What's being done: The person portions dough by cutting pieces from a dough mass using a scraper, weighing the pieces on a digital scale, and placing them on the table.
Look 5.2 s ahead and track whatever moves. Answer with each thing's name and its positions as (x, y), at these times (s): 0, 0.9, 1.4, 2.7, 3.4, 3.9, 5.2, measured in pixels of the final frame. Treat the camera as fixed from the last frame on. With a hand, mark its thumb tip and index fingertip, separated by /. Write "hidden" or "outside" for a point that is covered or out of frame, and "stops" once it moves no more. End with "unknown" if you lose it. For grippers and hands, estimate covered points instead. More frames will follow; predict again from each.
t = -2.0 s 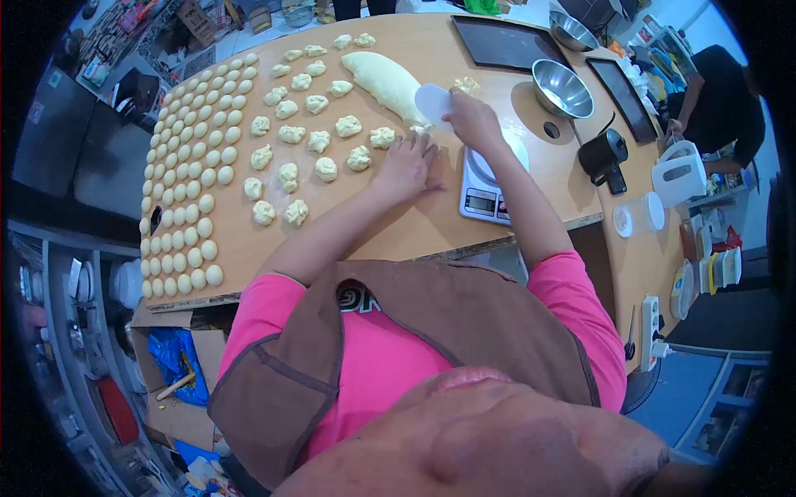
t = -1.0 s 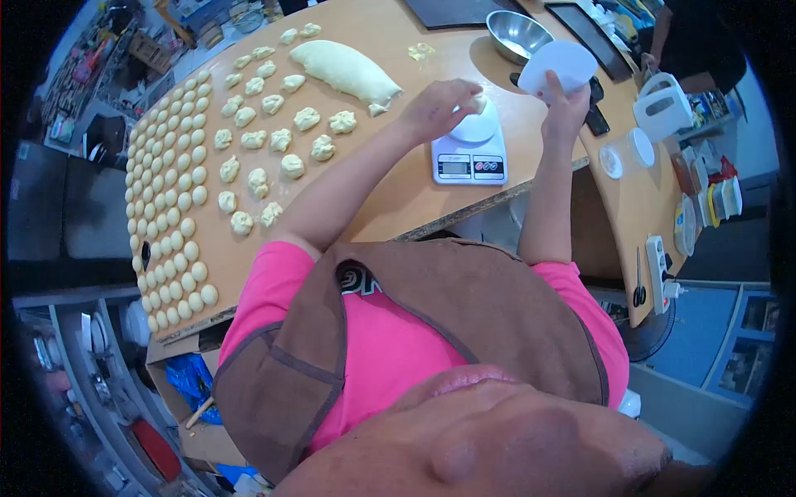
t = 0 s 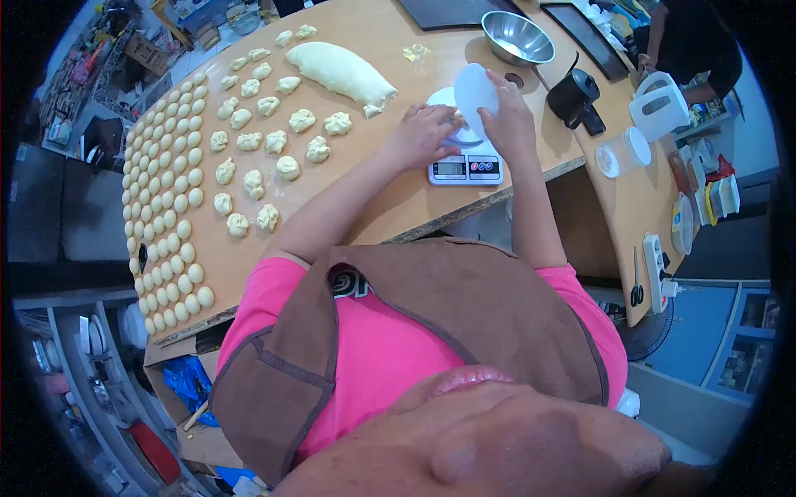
white plastic dough scraper: (475, 98) (523, 86) (499, 101) (469, 101) (497, 109) (496, 108) (375, 81)
small dough piece: (456, 118) (460, 114) (460, 114) (460, 114) (460, 114) (453, 76) (355, 29)
left hand: (456, 148)/(461, 116) (406, 114)/(406, 92) (403, 118)/(390, 92) (447, 161)/(447, 123) (429, 106)/(419, 82) (451, 69)/(449, 55) (378, 112)/(367, 96)
right hand: (481, 105)/(491, 68) (514, 90)/(555, 75) (503, 108)/(524, 76) (467, 110)/(473, 82) (504, 108)/(518, 81) (502, 111)/(515, 84) (385, 84)/(378, 53)

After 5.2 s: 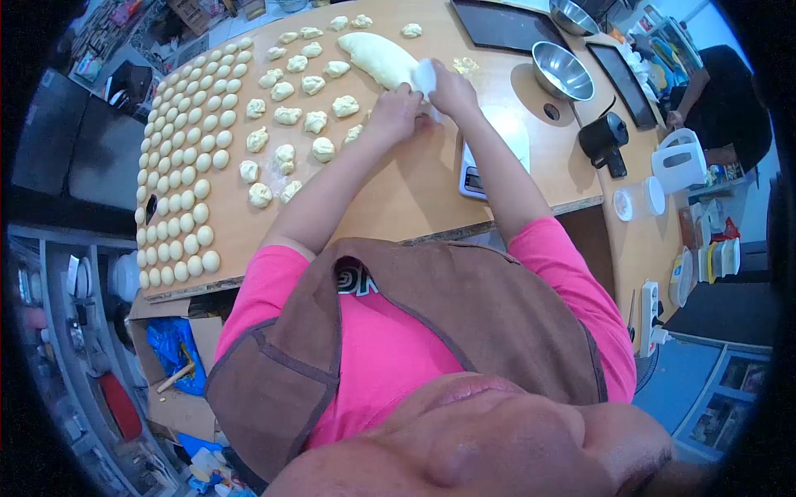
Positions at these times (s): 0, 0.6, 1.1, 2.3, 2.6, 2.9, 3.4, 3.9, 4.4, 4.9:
white plastic dough scraper: (425, 84) (402, 85) (426, 97) (539, 123) (512, 114) (489, 114) (583, 130) (556, 128) (515, 111) (496, 113)
small dough piece: hidden hidden (431, 129) (503, 128) (498, 131) (493, 135) (504, 127) (504, 127) (492, 122) (497, 124)
left hand: (423, 115)/(416, 97) (418, 116)/(418, 105) (427, 135)/(435, 123) (488, 155)/(502, 136) (497, 179)/(507, 138) (497, 185)/(503, 141) (473, 131)/(482, 103) (475, 81)/(467, 67) (490, 128)/(487, 120) (483, 123)/(483, 121)
right hand: (434, 89)/(434, 58) (423, 84)/(393, 64) (438, 113)/(434, 73) (533, 131)/(562, 104) (519, 128)/(528, 92) (508, 122)/(492, 87) (569, 127)/(604, 131) (548, 133)/(580, 119) (515, 119)/(535, 85) (500, 126)/(509, 90)

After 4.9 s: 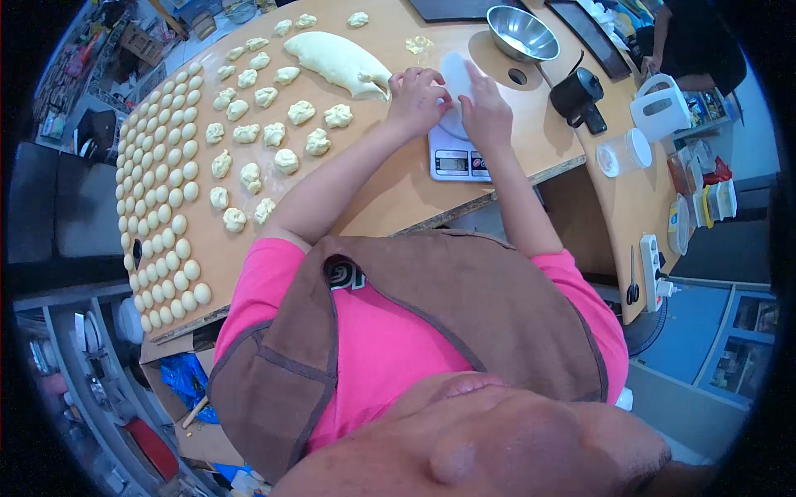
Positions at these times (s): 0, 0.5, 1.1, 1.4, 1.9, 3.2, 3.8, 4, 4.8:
white plastic dough scraper: (455, 89) (528, 97) (495, 100) (497, 98) (495, 98) (389, 52) (377, 83) (365, 65) (429, 51)
small dough piece: (459, 100) (465, 102) (471, 104) (430, 24) outside (335, 10) stops
small dough piece: hidden hidden hidden hidden hidden hidden hidden (379, 101) (401, 89)
left hand: (445, 102)/(443, 99) (372, 82)/(365, 66) (473, 114)/(471, 84) (427, 23)/(420, 8) outside (362, 65)/(351, 60) (363, 94)/(365, 92) (368, 105)/(369, 104) (395, 94)/(397, 73)
right hand: (462, 102)/(465, 63) (528, 99)/(552, 85) (499, 101)/(514, 69) (502, 108)/(518, 75) (500, 109)/(516, 74) (406, 51)/(404, 33) (383, 84)/(384, 52) (387, 59)/(369, 34) (432, 58)/(449, 23)

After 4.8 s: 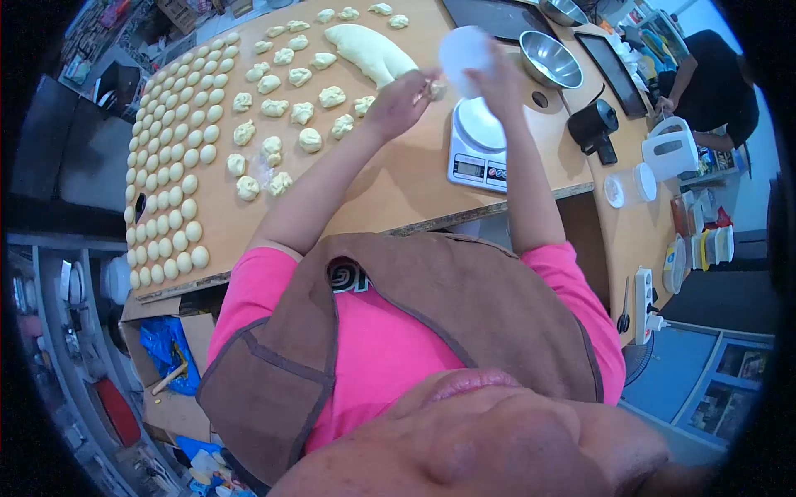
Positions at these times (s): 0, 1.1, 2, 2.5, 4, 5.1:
white plastic dough scraper: (465, 60) (536, 113) (486, 103) (563, 123) (507, 84) (395, 70)
small dough piece: (435, 88) (494, 115) (481, 121) (404, 22) stops
left hand: (428, 93)/(434, 74) (454, 104)/(451, 100) (482, 156)/(485, 121) (406, 87)/(389, 69) (424, 42)/(420, 25) (420, 107)/(420, 102)
right hand: (466, 67)/(488, 37) (536, 118)/(560, 95) (499, 112)/(496, 82) (557, 125)/(586, 119) (513, 87)/(520, 77) (419, 64)/(406, 49)

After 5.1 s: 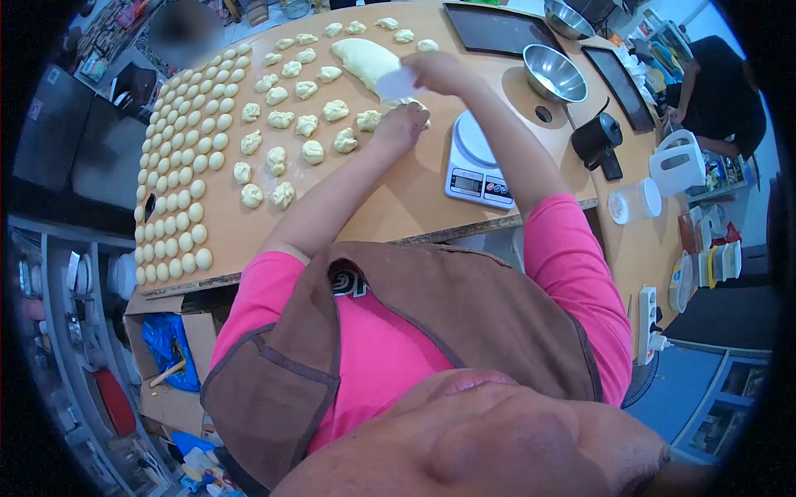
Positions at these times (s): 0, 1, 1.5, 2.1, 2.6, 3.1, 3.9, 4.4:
white plastic dough scraper: (397, 84) (562, 129) (510, 120) (482, 117) (567, 122) (529, 122) (491, 123) (543, 132)
small dough piece: (417, 112) (490, 132) (484, 139) (475, 142) (490, 131) (490, 131) (483, 141) (411, 22)
left hand: (421, 121)/(421, 117) (458, 94)/(463, 81) (477, 163)/(489, 140) (478, 170)/(481, 138) (407, 103)/(397, 89) (485, 127)/(485, 106) (483, 171)/(486, 137) (399, 95)/(390, 78)
right hand: (420, 79)/(407, 64) (548, 131)/(584, 125) (512, 130)/(533, 100) (491, 125)/(492, 90) (558, 126)/(594, 123) (529, 127)/(549, 101) (501, 129)/(506, 99) (538, 136)/(567, 122)

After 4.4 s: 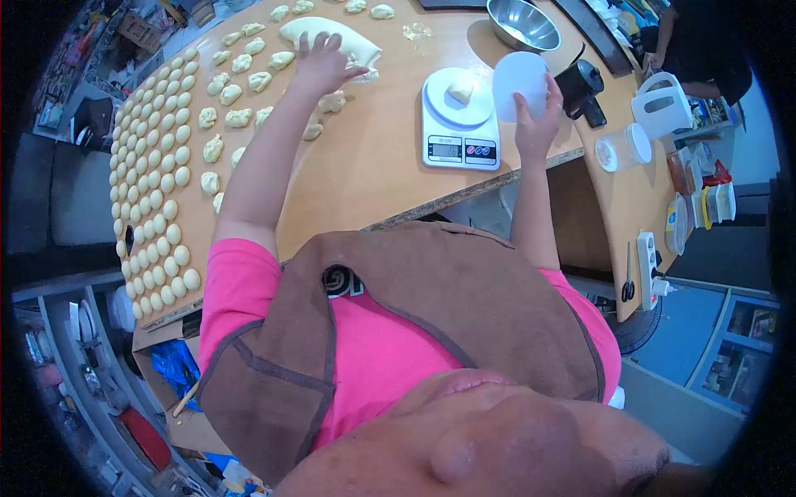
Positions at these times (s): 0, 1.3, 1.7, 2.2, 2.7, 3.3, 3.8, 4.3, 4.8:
white plastic dough scraper: (520, 86) (497, 82) (434, 35) (363, 55) (345, 46) (354, 54) (351, 70) (520, 23) (537, 70)
small dough piece: hidden hidden hidden hidden (357, 77) (365, 88) (380, 87) (474, 97) (468, 91)
left hand: (358, 68)/(346, 52) outside (342, 27)/(327, 21) (366, 67)/(336, 48) (352, 73)/(341, 67) (357, 81)/(356, 81) (368, 85)/(372, 77) (464, 91)/(468, 89) (324, 57)/(326, 49)
right hand: (515, 91)/(545, 73) (502, 93)/(517, 61) (448, 39)/(455, 16) (371, 60)/(362, 24) (361, 46)/(336, 18) (368, 63)/(346, 29) (369, 73)/(336, 53) (512, 34)/(551, 4) (532, 76)/(568, 55)

